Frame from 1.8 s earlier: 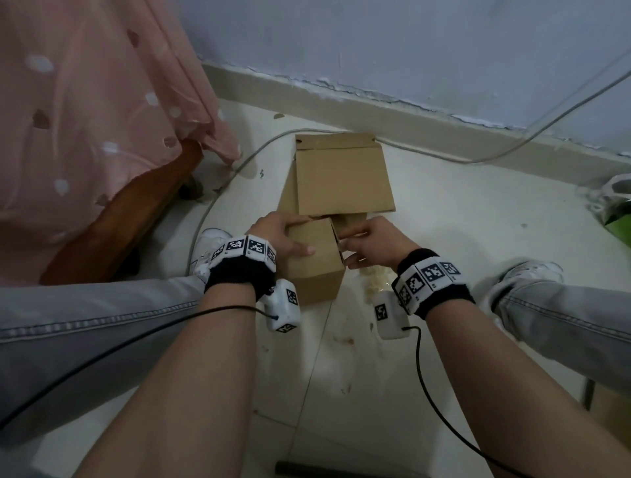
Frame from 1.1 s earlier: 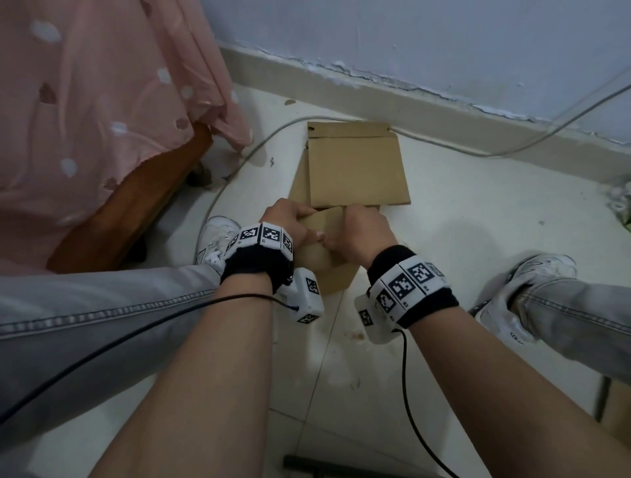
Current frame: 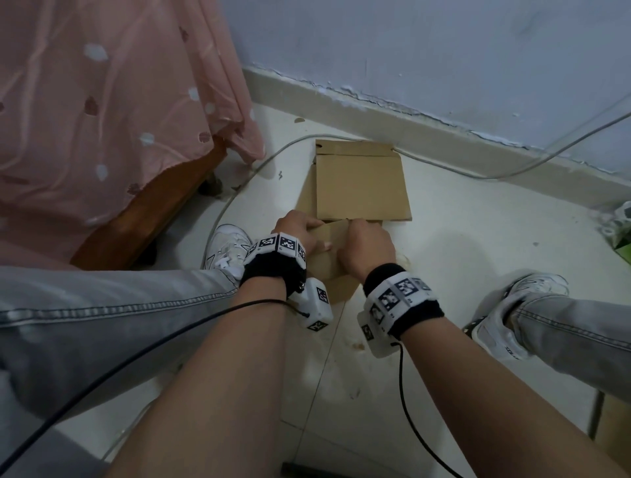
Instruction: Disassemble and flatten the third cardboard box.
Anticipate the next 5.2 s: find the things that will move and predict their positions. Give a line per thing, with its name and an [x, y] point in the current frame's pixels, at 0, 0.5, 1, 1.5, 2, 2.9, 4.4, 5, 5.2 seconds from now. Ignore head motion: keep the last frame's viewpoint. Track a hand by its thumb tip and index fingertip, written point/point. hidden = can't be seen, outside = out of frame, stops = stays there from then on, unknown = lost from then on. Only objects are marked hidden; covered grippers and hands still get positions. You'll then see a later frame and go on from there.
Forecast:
right hand: [341, 242]/[350, 242] [330, 245]/[345, 243] [329, 244]/[341, 240] [341, 240]/[340, 238] [351, 244]/[351, 239] [379, 229]/[375, 235] [381, 235]/[382, 232] [335, 251]/[350, 241] [342, 248]/[352, 240]

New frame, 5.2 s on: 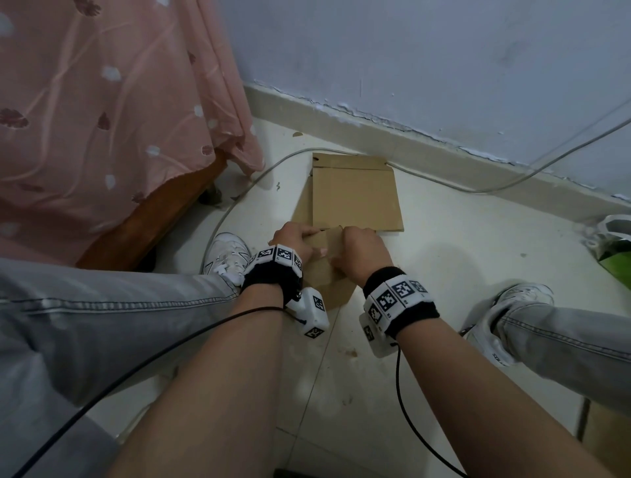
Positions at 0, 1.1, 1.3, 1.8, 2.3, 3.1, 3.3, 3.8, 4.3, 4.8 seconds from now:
right hand: [335, 256]/[345, 249] [328, 255]/[344, 248] [331, 263]/[347, 254] [340, 253]/[344, 248] [329, 257]/[344, 249] [324, 253]/[342, 251] [340, 248]/[343, 250] [324, 251]/[340, 253] [328, 257]/[341, 258] [351, 253]/[346, 256]

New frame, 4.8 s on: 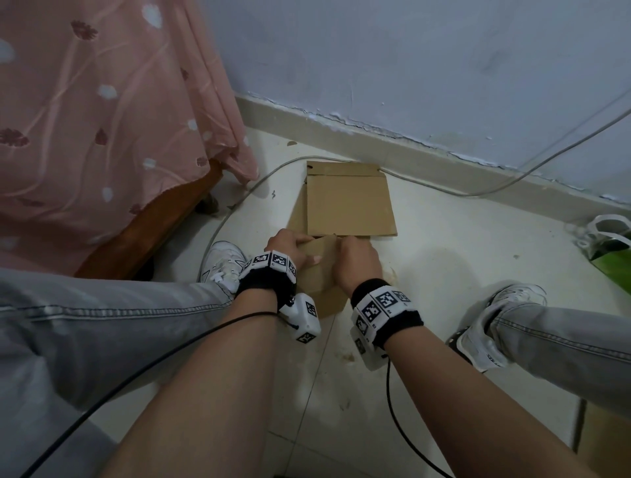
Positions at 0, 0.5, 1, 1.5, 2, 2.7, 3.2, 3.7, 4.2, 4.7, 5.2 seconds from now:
small brown cardboard box: [321, 276] [320, 277] [323, 276] [324, 274] [323, 275] [322, 285] [326, 298] [327, 298] [327, 298] [343, 286] [337, 271]
left hand: [320, 258]/[310, 237] [320, 258]/[310, 235] [321, 258]/[312, 237] [321, 258]/[313, 237] [319, 257]/[314, 238] [336, 271]/[318, 248] [336, 284]/[326, 259] [332, 276]/[328, 260] [347, 289]/[333, 255] [315, 291]/[320, 225] [297, 246]/[310, 212]
right hand: [344, 259]/[339, 261] [337, 251]/[333, 251] [338, 259]/[343, 257] [380, 255]/[370, 252] [385, 265]/[380, 270] [382, 294]/[381, 281] [386, 285]/[384, 286] [390, 283]/[392, 286] [374, 247]/[383, 265] [357, 244]/[354, 243] [383, 265]/[380, 268]

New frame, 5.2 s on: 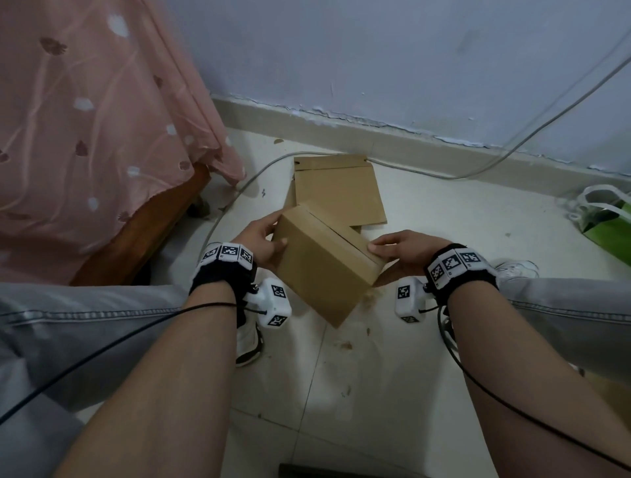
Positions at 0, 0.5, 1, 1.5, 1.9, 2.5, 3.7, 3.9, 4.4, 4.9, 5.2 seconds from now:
small brown cardboard box: [325, 261] [315, 277] [323, 274] stops
strip of clear packing tape: hidden [321, 252] [334, 257] [338, 259] [337, 257] [338, 257] [333, 255] stops
left hand: [284, 240]/[294, 206] [320, 246]/[309, 247] [298, 269]/[312, 235] [302, 261]/[311, 243] [303, 262]/[309, 242] [303, 258]/[310, 244] stops
right hand: [369, 251]/[367, 255] [333, 243]/[337, 258] [353, 257]/[360, 265] [383, 267]/[385, 271] [381, 280]/[376, 289] [392, 257]/[404, 252] [329, 262]/[333, 238] [329, 270]/[332, 240] [327, 273]/[331, 244] [322, 261]/[330, 241] [327, 255]/[329, 245]

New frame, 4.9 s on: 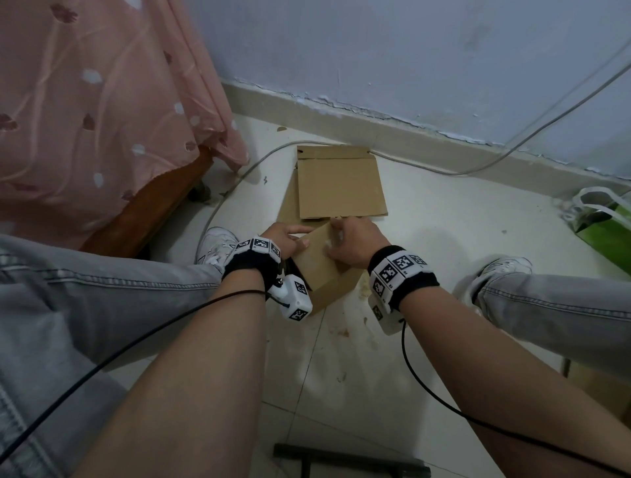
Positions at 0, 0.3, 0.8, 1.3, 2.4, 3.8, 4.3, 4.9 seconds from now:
right hand: [325, 248]/[333, 229] [330, 242]/[332, 233] [335, 239]/[341, 237] [346, 231]/[351, 236] [330, 254]/[345, 241] [332, 261]/[344, 240] [330, 258]/[343, 240] [342, 248]/[346, 238]

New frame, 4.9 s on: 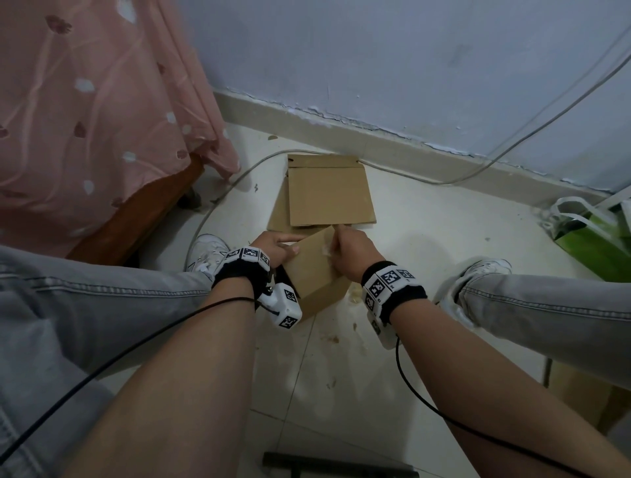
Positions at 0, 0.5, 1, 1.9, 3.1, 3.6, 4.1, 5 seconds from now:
strip of clear packing tape: [328, 245] [329, 247] [332, 244] [342, 238] [350, 239] [333, 242] [339, 240] [350, 237]
right hand: [331, 256]/[336, 246] [331, 258]/[335, 256] [340, 246]/[341, 252] [352, 236]/[352, 239] [372, 222]/[371, 223] [330, 248]/[339, 244] [319, 255]/[334, 244] [357, 228]/[361, 241]

